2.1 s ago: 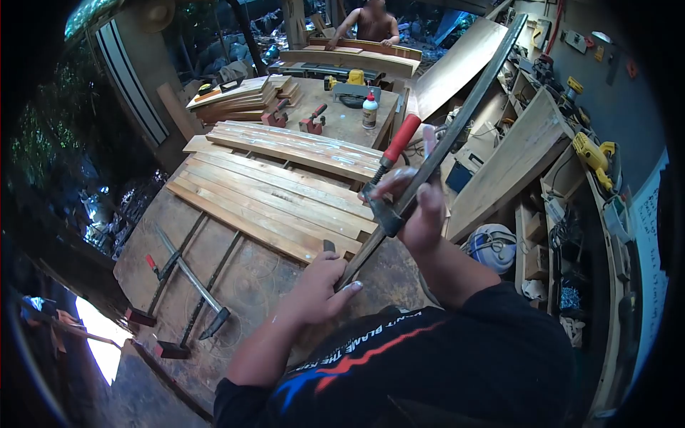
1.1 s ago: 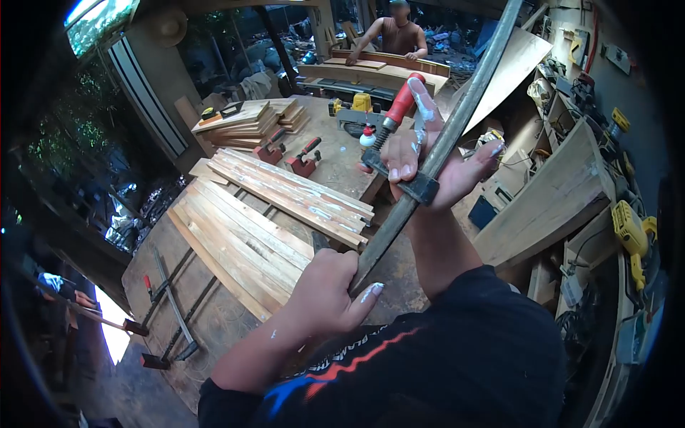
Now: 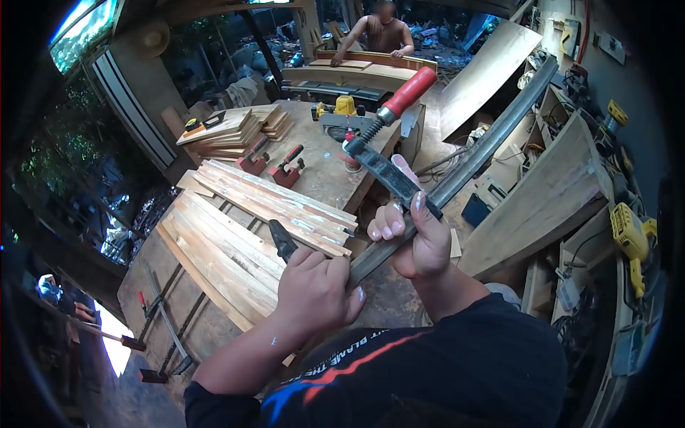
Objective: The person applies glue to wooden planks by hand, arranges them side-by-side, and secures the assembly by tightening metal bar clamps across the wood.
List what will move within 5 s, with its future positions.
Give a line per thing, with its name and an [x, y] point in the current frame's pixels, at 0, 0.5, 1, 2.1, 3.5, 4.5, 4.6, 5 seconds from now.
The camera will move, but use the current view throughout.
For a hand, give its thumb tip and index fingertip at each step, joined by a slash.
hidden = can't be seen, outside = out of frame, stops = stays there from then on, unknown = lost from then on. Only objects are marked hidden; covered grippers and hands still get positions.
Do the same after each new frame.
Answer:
metal F-clamp with red handle: [437, 198] [446, 191] [409, 204] [339, 273] [359, 198] [361, 208] stops
left hand: [358, 286]/[341, 281] [347, 289]/[330, 289] [306, 329]/[291, 328] [250, 341]/[259, 340] [304, 250]/[304, 248] [310, 249]/[303, 248] stops
right hand: [426, 190]/[395, 160] [463, 160]/[441, 136] [436, 160]/[416, 132] [361, 230]/[356, 210] [359, 192]/[353, 191] [352, 214]/[346, 212] [353, 215]/[348, 213] [353, 213]/[349, 224]

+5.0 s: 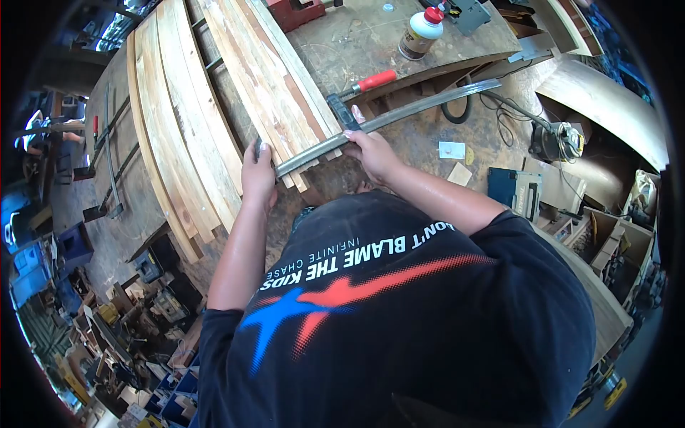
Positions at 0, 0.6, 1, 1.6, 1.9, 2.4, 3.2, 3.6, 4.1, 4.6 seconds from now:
left hand: [263, 143]/[260, 139] [258, 146]/[267, 141] [255, 143]/[268, 145] [257, 142]/[269, 143] [255, 145]/[267, 145] [257, 145]/[269, 140] [257, 147]/[265, 138] [258, 147]/[261, 135] [254, 140]/[262, 134] [311, 138]/[307, 125]
right hand: [349, 130]/[339, 134] [343, 123]/[346, 108] [333, 124]/[342, 103] [350, 122]/[349, 103] [347, 113]/[337, 110] [340, 98]/[339, 98] [338, 98]/[327, 89] [339, 100]/[324, 86] [340, 96]/[322, 82] [342, 95]/[321, 82]

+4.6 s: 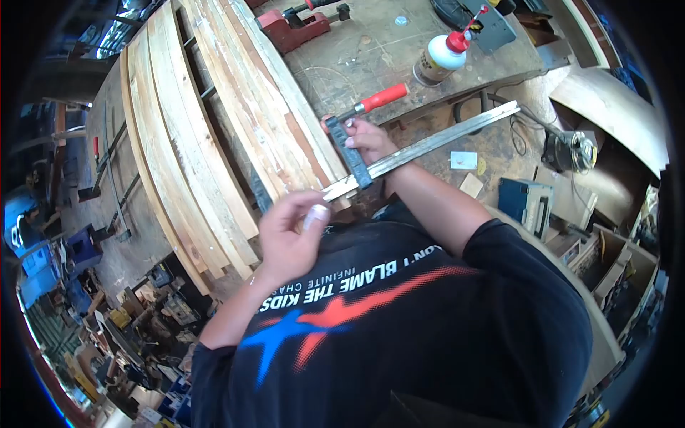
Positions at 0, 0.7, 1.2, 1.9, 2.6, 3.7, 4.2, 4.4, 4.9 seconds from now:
left hand: [316, 207]/[311, 186] [362, 167]/[376, 157] stops
right hand: [350, 141]/[327, 121] [349, 146]/[328, 127] [447, 174]/[435, 164] [390, 95]/[387, 92] [387, 115]/[364, 92] [377, 120]/[372, 104] [377, 120]/[369, 102] [386, 127]/[382, 114] [385, 126]/[371, 110]

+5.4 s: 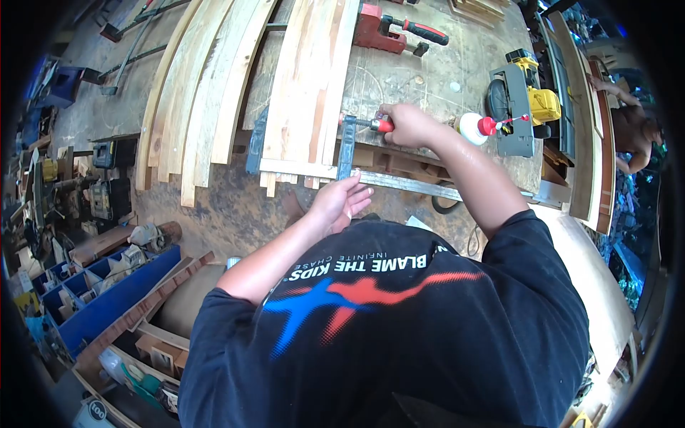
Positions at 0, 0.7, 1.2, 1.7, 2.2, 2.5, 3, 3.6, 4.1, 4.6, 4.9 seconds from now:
metal F-clamp with red handle: [368, 178] [364, 168] [368, 146] [367, 146] [364, 143] [356, 139] stops
left hand: [354, 172]/[363, 175] [357, 165]/[366, 162] [361, 141]/[364, 147] [350, 169]/[358, 169] [254, 88]/[251, 86] [265, 87]/[259, 79] [278, 96]/[289, 106] [277, 96]/[289, 104] [278, 97]/[290, 105] [277, 97]/[288, 104] [277, 94]/[285, 102]
right hand: [391, 137]/[384, 117] [392, 124]/[388, 107] [392, 105]/[395, 92] [361, 141]/[379, 128] [352, 134]/[373, 132] [337, 127]/[366, 141] [333, 118]/[364, 140] [327, 98]/[333, 108] [319, 101]/[331, 107] [320, 101]/[331, 107] [325, 105]/[338, 114]

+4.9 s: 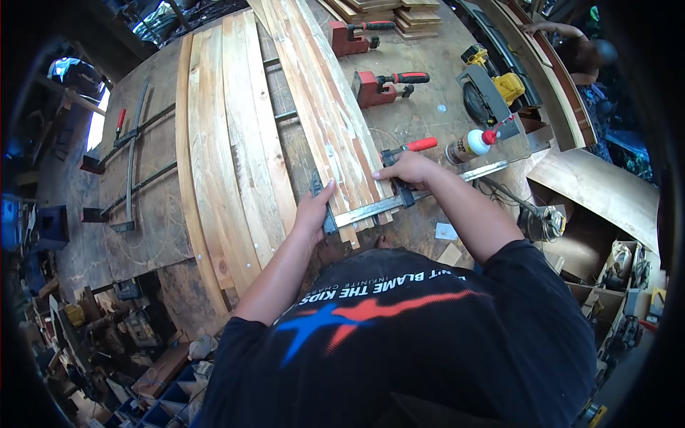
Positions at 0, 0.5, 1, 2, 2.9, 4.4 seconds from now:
metal F-clamp with red handle: [131, 158] [131, 158] [131, 158] [131, 158] [128, 159] [309, 27]
left hand: [331, 182]/[334, 185] [327, 182]/[331, 185] [323, 180]/[328, 183] [284, 282]/[273, 271] [135, 207]/[127, 208] [312, 71]/[298, 93]
right hand: [375, 176]/[385, 178] [391, 175]/[403, 169] [425, 203]/[419, 184] [429, 200]/[421, 184] [422, 198]/[418, 190] [431, 199]/[423, 182]

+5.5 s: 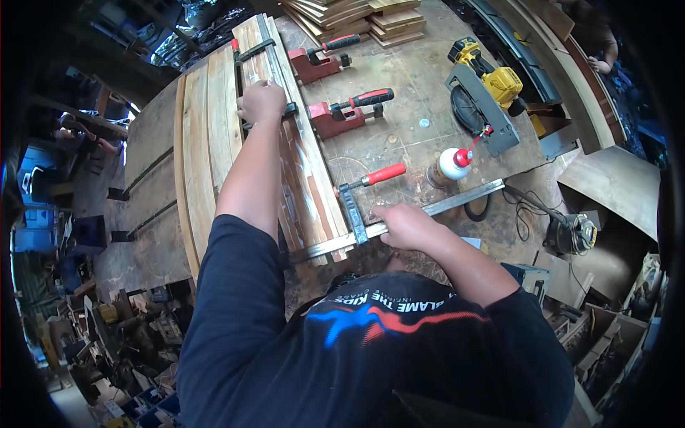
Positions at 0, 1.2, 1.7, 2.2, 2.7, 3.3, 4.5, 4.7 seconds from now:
metal F-clamp with red handle: [272, 66] [272, 83] stops
glue bottle with red cap: [449, 168] [449, 168] [449, 168] [449, 168] [449, 168] [447, 169] [154, 249] [156, 246]
left hand: [271, 82]/[265, 86] [250, 345]/[248, 345] [234, 345]/[237, 351] [239, 346]/[246, 352] [256, 345]/[260, 351] [276, 362]/[280, 367] [188, 365]/[190, 362] [203, 374]/[206, 374]
right hand: [389, 236]/[380, 216] [443, 198]/[449, 177] [278, 312]/[274, 275] [245, 318]/[242, 291] [445, 206]/[480, 182] [441, 176]/[477, 140] [150, 258]/[144, 228] [147, 243]/[142, 218]

